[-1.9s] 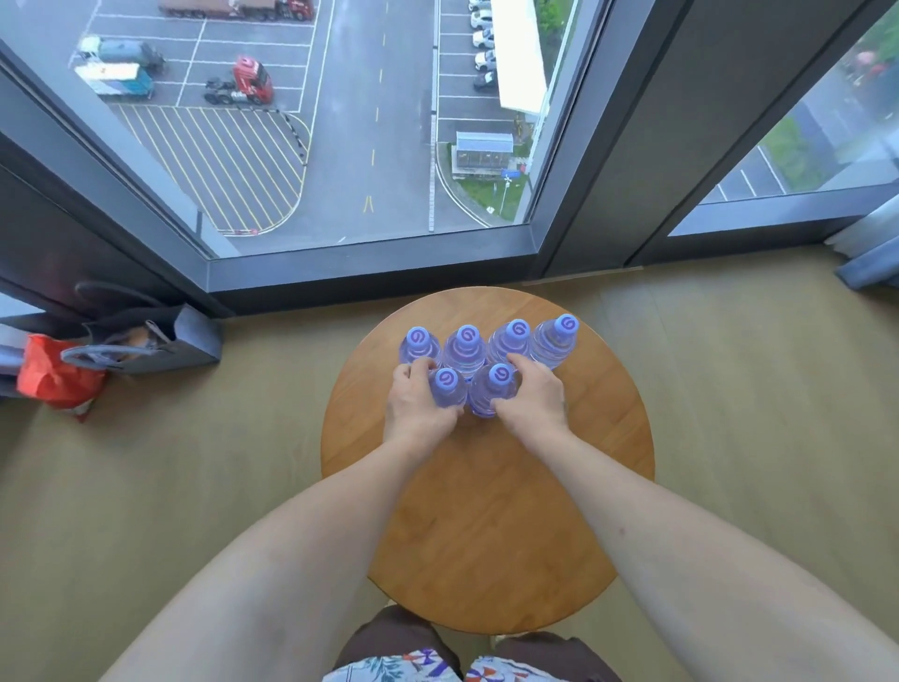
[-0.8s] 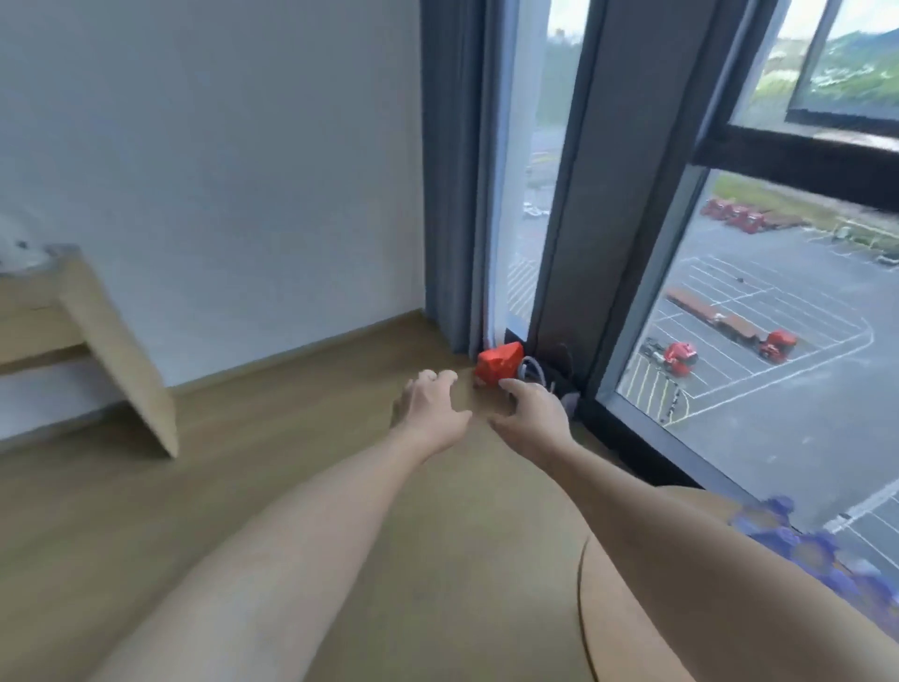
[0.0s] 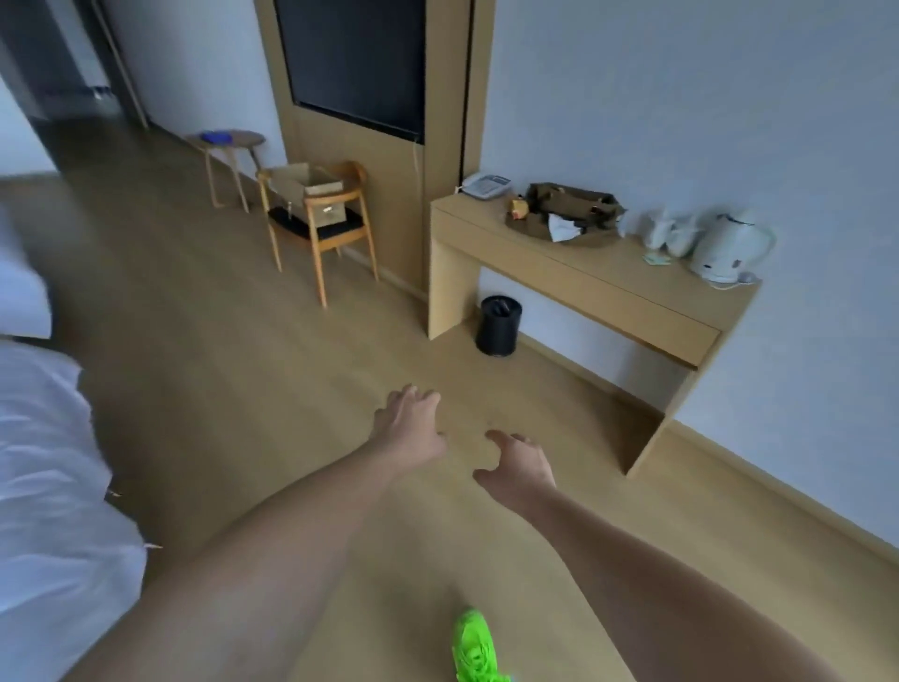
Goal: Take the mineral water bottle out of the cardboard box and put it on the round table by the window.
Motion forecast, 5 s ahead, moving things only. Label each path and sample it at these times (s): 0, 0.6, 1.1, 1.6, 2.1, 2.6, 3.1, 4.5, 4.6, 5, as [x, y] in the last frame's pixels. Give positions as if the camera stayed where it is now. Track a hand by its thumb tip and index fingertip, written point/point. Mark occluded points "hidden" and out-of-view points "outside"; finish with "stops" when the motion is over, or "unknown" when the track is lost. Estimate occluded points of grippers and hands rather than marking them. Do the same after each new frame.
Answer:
left hand: [444, 431]/[435, 400] [323, 317]/[309, 305] [254, 248]/[246, 241] [244, 208]/[237, 204] [249, 180]/[244, 178] [259, 156]/[258, 154] [281, 159]/[282, 158] [297, 202]/[306, 204] [298, 201]/[307, 203] [294, 189]/[304, 191]
right hand: [477, 474]/[486, 432] [351, 315]/[347, 297] [276, 248]/[279, 239] [261, 213]/[265, 207] [260, 181]/[265, 179] [266, 159]/[274, 159] [290, 163]/[297, 166] [320, 216]/[331, 216] [318, 216]/[332, 215] [310, 199]/[326, 205]

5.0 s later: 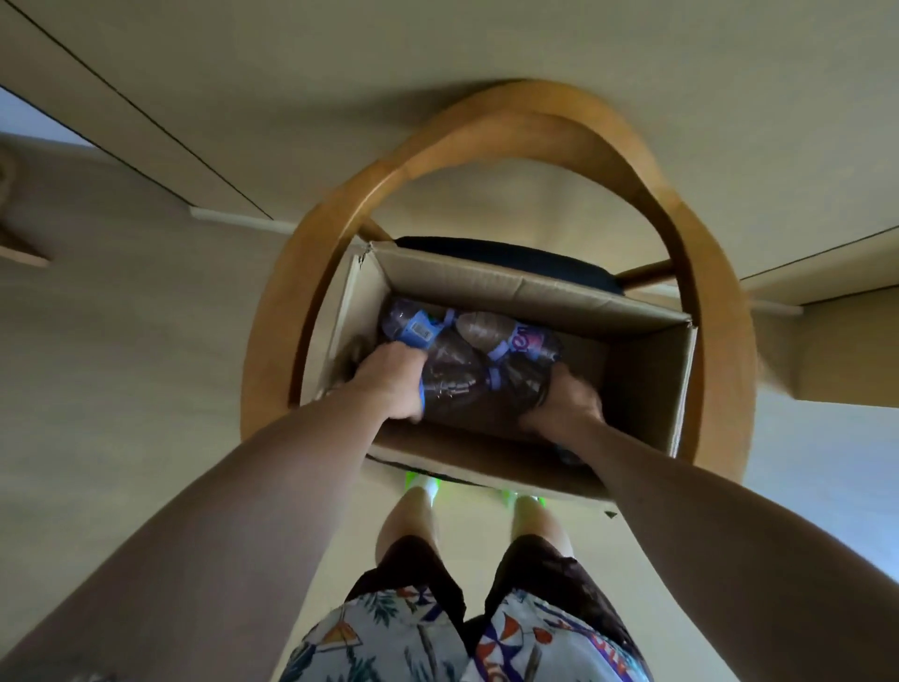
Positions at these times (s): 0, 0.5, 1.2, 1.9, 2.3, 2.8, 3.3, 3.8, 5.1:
clear water bottle with blue cap: [428, 389] [443, 314] outside hidden hidden hidden hidden hidden hidden
clear water bottle with blue cap: [541, 398] [559, 314] outside hidden hidden hidden hidden hidden hidden
left hand: [415, 421]/[418, 371] [471, 361]/[428, 311] outside unknown
right hand: [516, 425]/[548, 379] [510, 331]/[547, 288] outside unknown

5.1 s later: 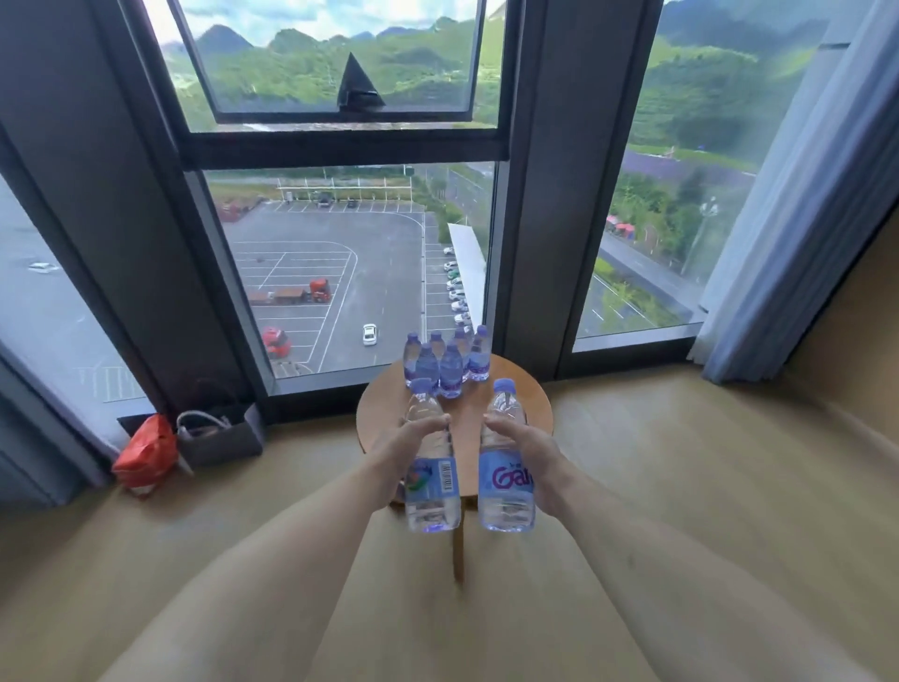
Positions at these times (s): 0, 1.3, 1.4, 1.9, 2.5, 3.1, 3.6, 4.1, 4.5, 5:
clear water bottle with blue cap: [428, 460] [444, 369] [443, 375] [436, 390] [440, 389] [444, 390] [445, 383] [451, 385] [454, 383] [436, 375]
clear water bottle with blue cap: [506, 458] [477, 357] [476, 357] stops
left hand: [455, 416]/[436, 425] [456, 358]/[449, 358] [457, 365]/[447, 366] [448, 376]/[435, 376] [452, 371]/[436, 374] [455, 387]/[447, 383] [441, 392]/[434, 387] [424, 398]/[424, 395] [424, 395]/[423, 394] [410, 394]/[409, 393]
right hand: [482, 420]/[484, 427] [464, 352]/[470, 351] [467, 354]/[473, 355] [472, 352]/[476, 353] [470, 351]/[484, 354] [430, 369]/[437, 373] [438, 371]/[442, 369] [447, 373]/[445, 367] [446, 375]/[456, 371] [432, 368]/[442, 364]

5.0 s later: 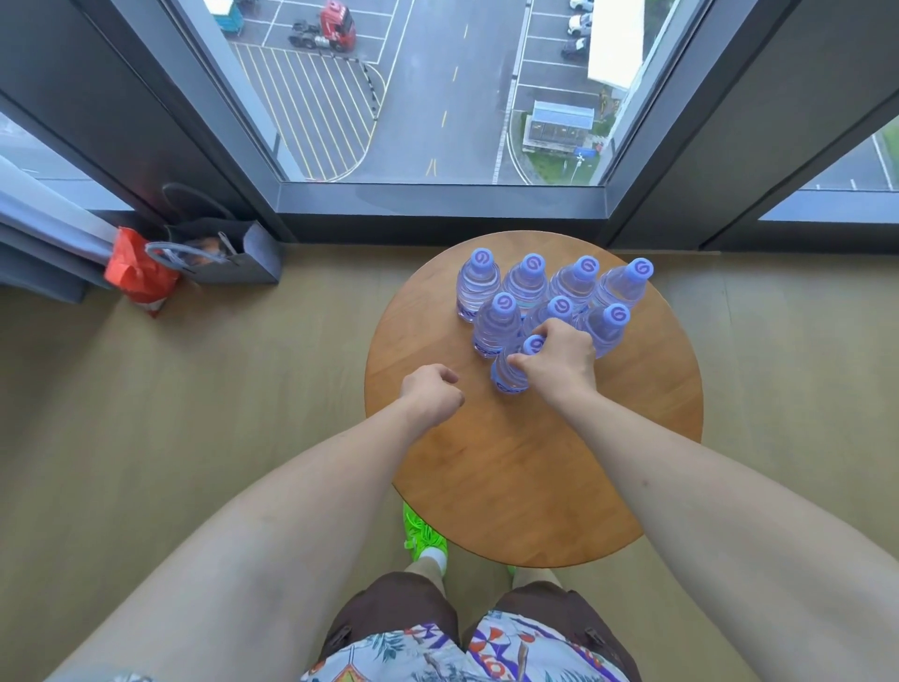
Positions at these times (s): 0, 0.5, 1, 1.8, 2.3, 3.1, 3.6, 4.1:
clear water bottle with blue cap: [514, 367] [508, 369] [519, 386] hidden hidden hidden hidden hidden
left hand: [455, 396]/[456, 378] [453, 401]/[452, 381] [478, 373]/[480, 358] outside unknown
right hand: [508, 357]/[532, 346] [497, 361]/[525, 345] [526, 349]/[550, 318] outside unknown

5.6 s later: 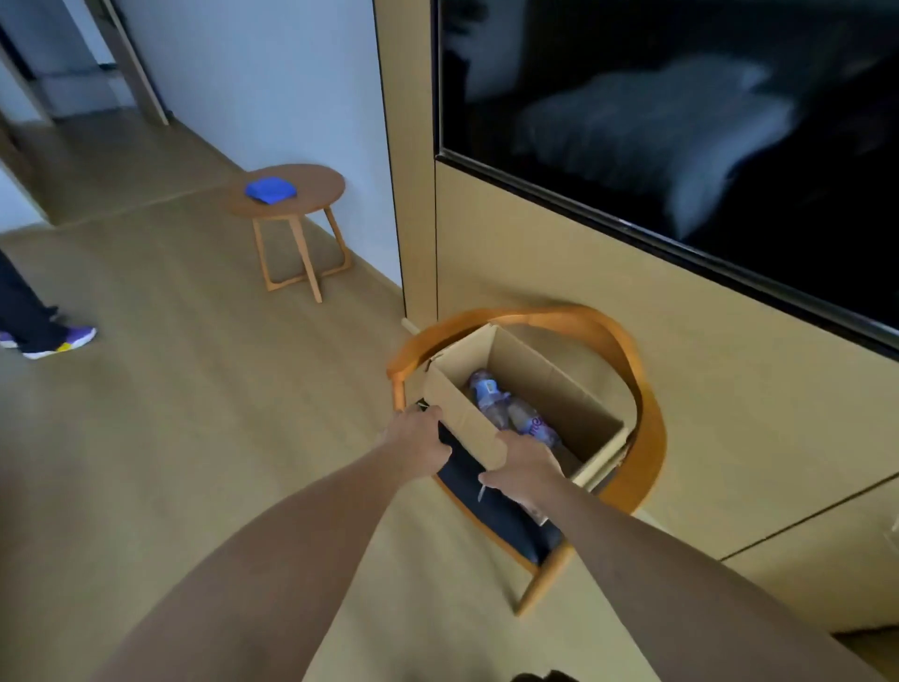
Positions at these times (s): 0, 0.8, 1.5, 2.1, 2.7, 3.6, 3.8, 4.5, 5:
clear water bottle with blue cap: [489, 398] [489, 398] [489, 401] [478, 413] [547, 368] hidden hidden hidden hidden
clear water bottle with blue cap: [530, 422] [530, 422] [531, 429] [518, 446] [570, 434] hidden hidden hidden hidden
left hand: [444, 442]/[439, 417] [482, 361]/[489, 351] [482, 406]/[506, 395] [474, 418]/[496, 411] [554, 379]/[572, 380] unknown
right hand: [476, 476]/[495, 442] [499, 377]/[512, 367] [505, 433]/[539, 415] [499, 442]/[529, 441] [551, 401]/[586, 424] unknown

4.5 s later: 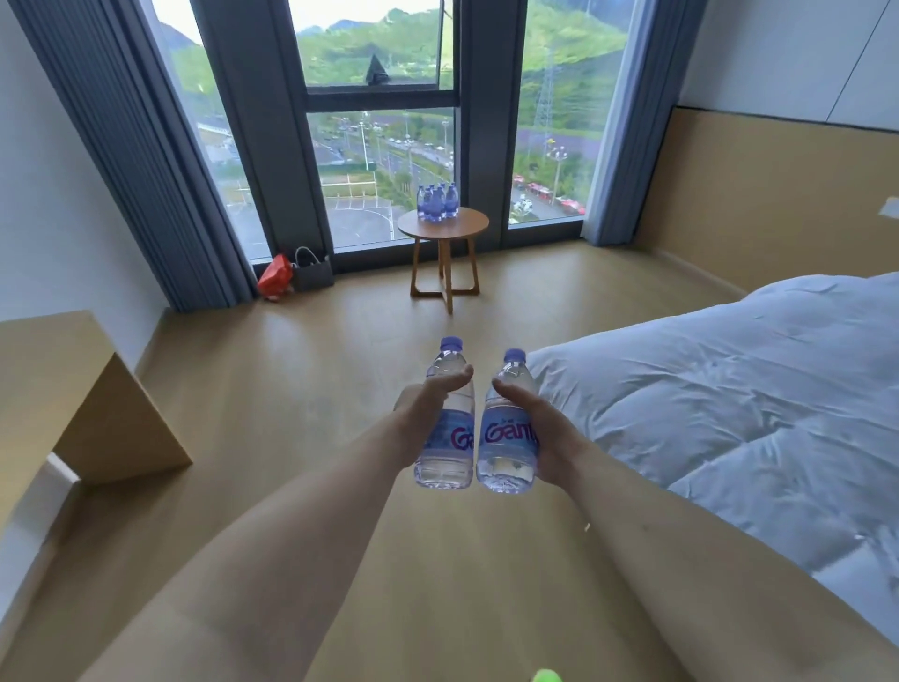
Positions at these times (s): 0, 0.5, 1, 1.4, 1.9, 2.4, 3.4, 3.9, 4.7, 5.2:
clear water bottle with blue cap: [447, 418] [476, 294] [445, 249] [435, 216] [444, 197] [441, 187] [439, 194] stops
clear water bottle with blue cap: [508, 425] [516, 294] [473, 248] [458, 216] [462, 189] [456, 184] [451, 190] stops
left hand: [475, 368]/[458, 387] [493, 256]/[482, 282] [453, 221]/[452, 239] [448, 189]/[447, 207] [451, 178]/[450, 190] [449, 173]/[448, 178] [440, 192]/[437, 193] [442, 200]/[439, 201] stops
right hand: [485, 389]/[484, 397] [508, 258]/[496, 282] [463, 223]/[464, 242] [448, 196]/[448, 213] [455, 171]/[453, 184] [451, 173]/[451, 180] [445, 188]/[450, 190] stops

